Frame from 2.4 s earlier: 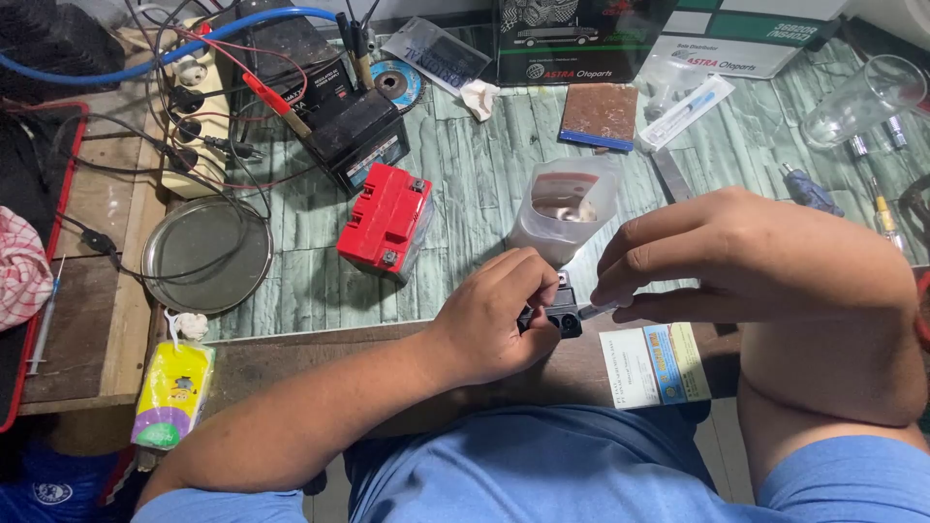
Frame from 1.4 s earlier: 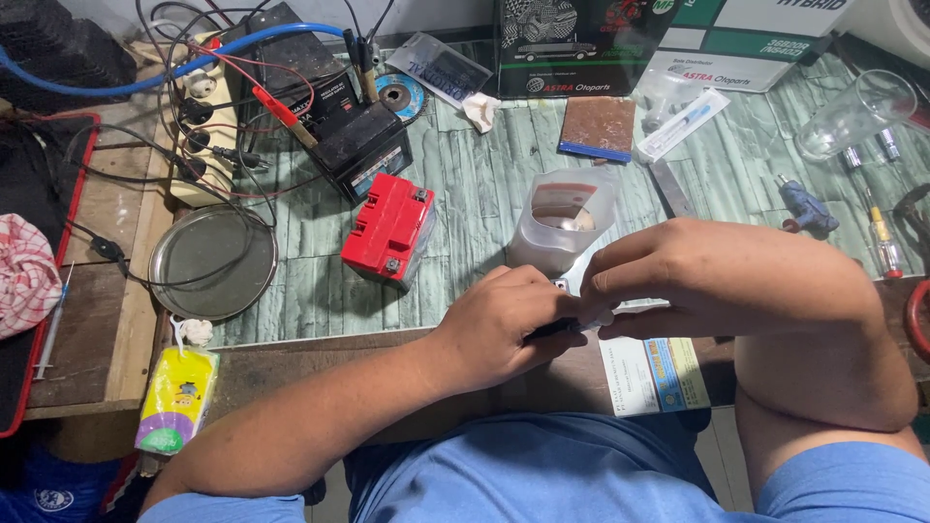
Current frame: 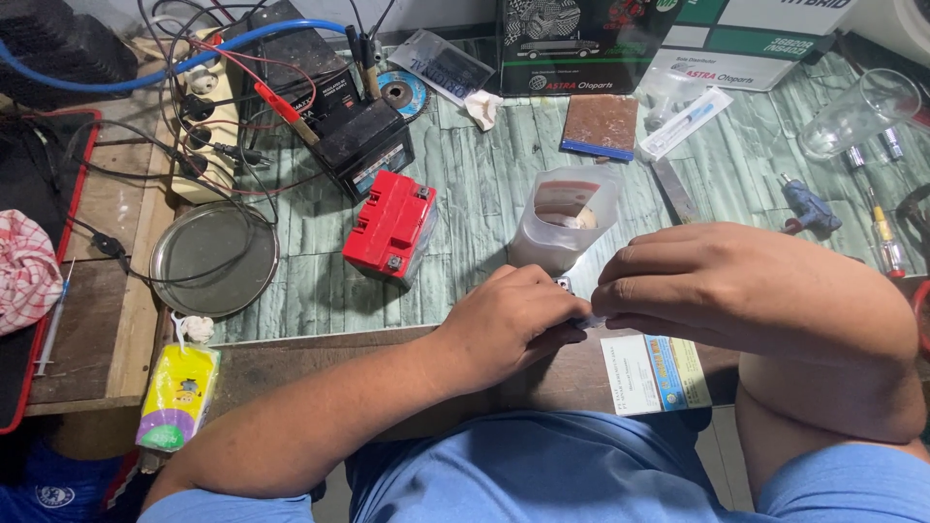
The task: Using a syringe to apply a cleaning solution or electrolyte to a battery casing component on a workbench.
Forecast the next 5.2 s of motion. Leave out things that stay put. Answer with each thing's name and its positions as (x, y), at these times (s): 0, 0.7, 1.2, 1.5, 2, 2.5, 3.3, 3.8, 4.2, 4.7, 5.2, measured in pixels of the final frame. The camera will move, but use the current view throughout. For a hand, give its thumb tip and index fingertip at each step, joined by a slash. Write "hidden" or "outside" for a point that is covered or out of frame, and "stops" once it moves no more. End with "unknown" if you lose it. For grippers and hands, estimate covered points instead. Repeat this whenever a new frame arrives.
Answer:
clear syringe with blue needle hub: (590, 321) (594, 321) (595, 320) (596, 318) (598, 317) (599, 316) (602, 313) (602, 310) (610, 310) (720, 182) (654, 104)
left hand: (578, 334)/(586, 318) (575, 336)/(590, 317) (572, 336)/(591, 317) (574, 335)/(591, 318) (575, 335)/(591, 317) (572, 335)/(591, 317) (581, 334)/(583, 320) (577, 333)/(573, 319) (584, 349)/(581, 282) (557, 334)/(567, 272) (551, 328)/(564, 282)
right hand: (616, 339)/(600, 308) (633, 330)/(612, 307) (634, 333)/(615, 310) (640, 333)/(619, 307) (644, 326)/(623, 302) (651, 325)/(625, 298) (636, 337)/(613, 301) (610, 339)/(574, 317) (606, 324)/(593, 319) (727, 179)/(710, 155) (645, 106)/(733, 27)

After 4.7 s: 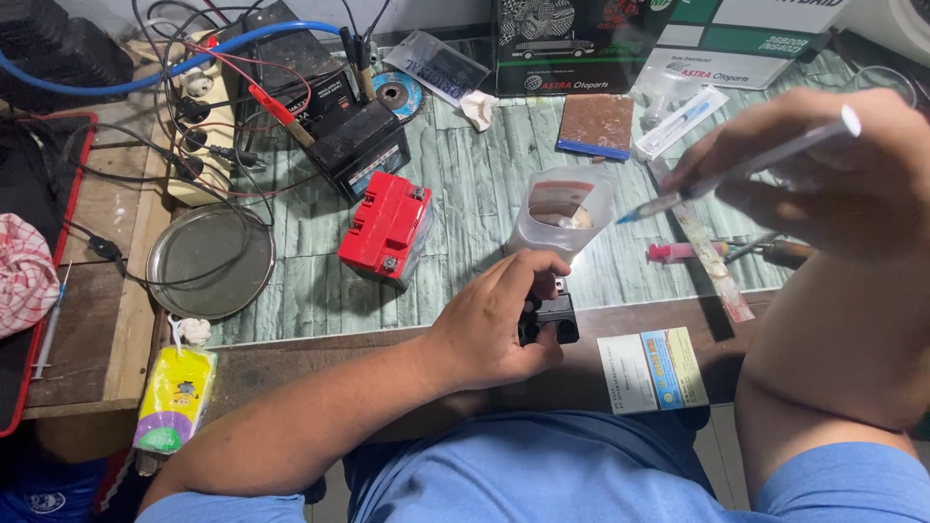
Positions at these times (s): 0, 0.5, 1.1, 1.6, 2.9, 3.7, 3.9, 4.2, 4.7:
clear syringe with blue needle hub: (712, 182) (647, 104) (624, 124) (617, 137) (613, 153) (612, 156) (612, 155) (615, 164) (659, 178)
left hand: (553, 334)/(562, 272) (547, 328)/(559, 282) (549, 328)/(560, 285) (551, 328)/(558, 289) (551, 328)/(547, 301) (551, 329)/(557, 295) stops
right hand: (720, 178)/(702, 155) (638, 106)/(723, 26) (622, 130)/(682, 58) (622, 142)/(673, 78) (611, 159)/(644, 117) (608, 154)/(644, 108) (611, 148)/(652, 105) (616, 155)/(654, 117) (677, 181)/(743, 116)

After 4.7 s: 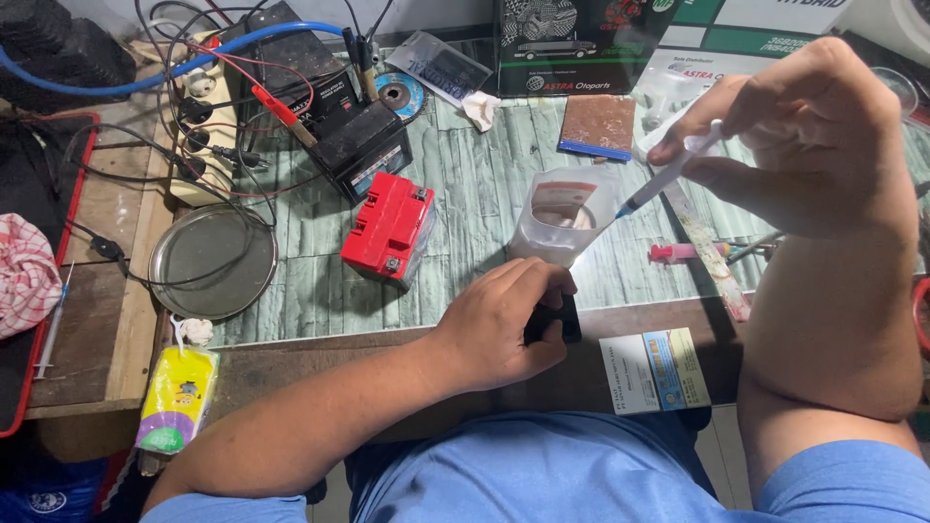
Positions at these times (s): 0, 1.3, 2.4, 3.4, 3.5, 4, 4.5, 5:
clear syringe with blue needle hub: (664, 177) (645, 275) (581, 316) (578, 330) (580, 329) (576, 327) stops
left hand: (554, 329)/(561, 295) (554, 325)/(568, 293) (556, 316)/(566, 291) (575, 334)/(561, 319) (574, 334)/(556, 321) (575, 335)/(569, 320) (570, 334)/(576, 315) (579, 334)/(565, 323)
right hand: (681, 181)/(749, 116) (684, 294)/(646, 282) (599, 334)/(580, 319) (596, 337)/(573, 334) (600, 345)/(570, 335) (600, 339)/(571, 328) (596, 336)/(575, 327) (596, 329)/(595, 321)

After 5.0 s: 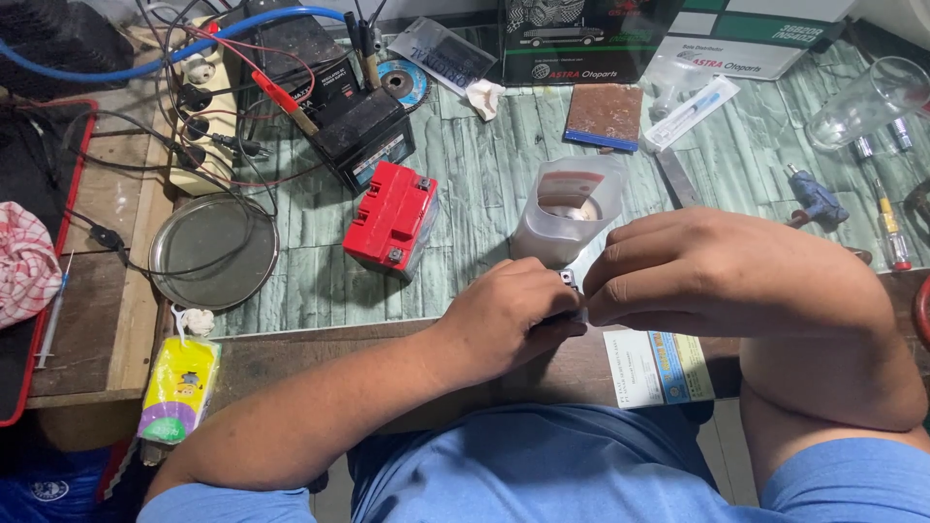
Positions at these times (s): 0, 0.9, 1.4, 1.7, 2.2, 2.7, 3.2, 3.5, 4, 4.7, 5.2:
clear syringe with blue needle hub: (584, 314) (590, 311) (593, 309) (594, 310) (599, 309) (598, 313) (625, 318) (738, 238) (657, 165) (641, 166) (683, 201)
left hand: (584, 326)/(570, 315) (582, 326)/(571, 319) (584, 327)/(573, 319) (583, 329)/(579, 317) (581, 329)/(580, 312) (568, 326)/(562, 326) (586, 339)/(587, 289) (566, 336)/(561, 278) (563, 333)/(560, 293) (563, 334)/(559, 293) (555, 327)/(552, 287)
right hand: (604, 322)/(603, 314) (631, 323)/(609, 313) (635, 318)/(617, 312) (640, 318)/(622, 313) (620, 332)/(608, 301) (600, 355)/(582, 334) (669, 325)/(633, 332) (892, 227)/(785, 244) (727, 141)/(679, 152) (680, 149)/(670, 154) (774, 178)/(736, 187)

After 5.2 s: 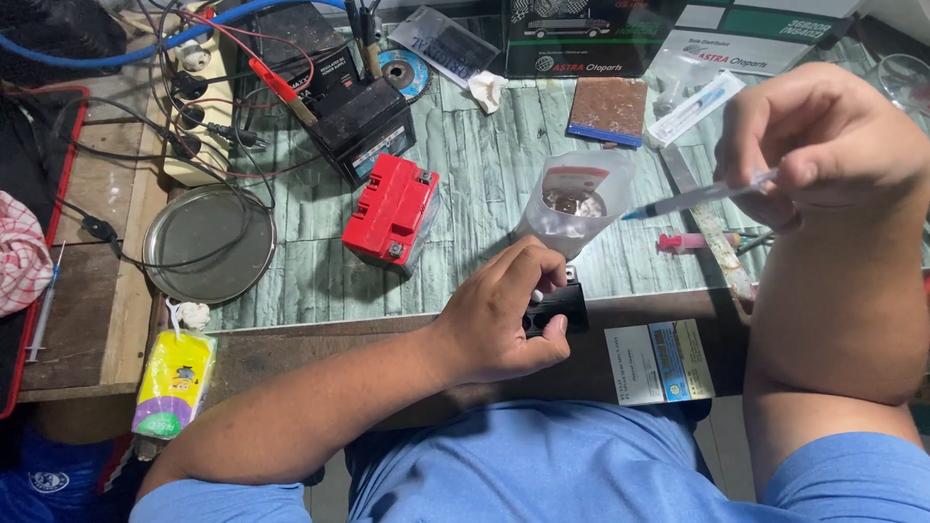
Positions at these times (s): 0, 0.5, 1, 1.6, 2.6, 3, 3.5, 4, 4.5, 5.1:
clear syringe with blue needle hub: (693, 198) (644, 303) (624, 312) (596, 315) (596, 304) stops
left hand: (559, 324)/(557, 284) (542, 315)/(553, 284) (541, 315)/(555, 283) (593, 340)/(584, 308) (572, 323)/(585, 302) (587, 327)/(603, 298) (588, 324)/(594, 302) (588, 324)/(570, 314) (589, 325)/(581, 311) (585, 324)/(588, 311)
right hand: (790, 175)/(748, 183) (701, 314)/(672, 313) (663, 325)/(642, 322) (612, 325)/(599, 324) (616, 321)/(592, 298) (620, 313)/(593, 298) (619, 314)/(592, 297) (617, 316)/(614, 293) (631, 314)/(627, 293) (641, 303)/(634, 286)

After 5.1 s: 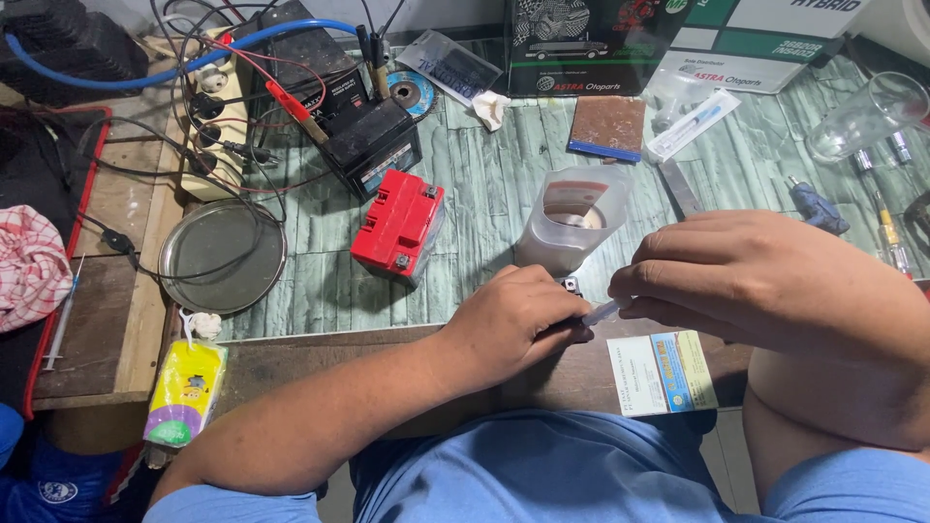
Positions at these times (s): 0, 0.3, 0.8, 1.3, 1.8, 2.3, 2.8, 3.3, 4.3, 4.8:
right hand: (637, 313)/(630, 296) (637, 312)/(628, 291) (648, 307)/(636, 286) (618, 331)/(588, 298) (612, 327)/(609, 310) (622, 324)/(621, 308) (626, 324)/(618, 306) (616, 325)/(614, 306) (605, 305)/(617, 330) (608, 313)/(612, 340)

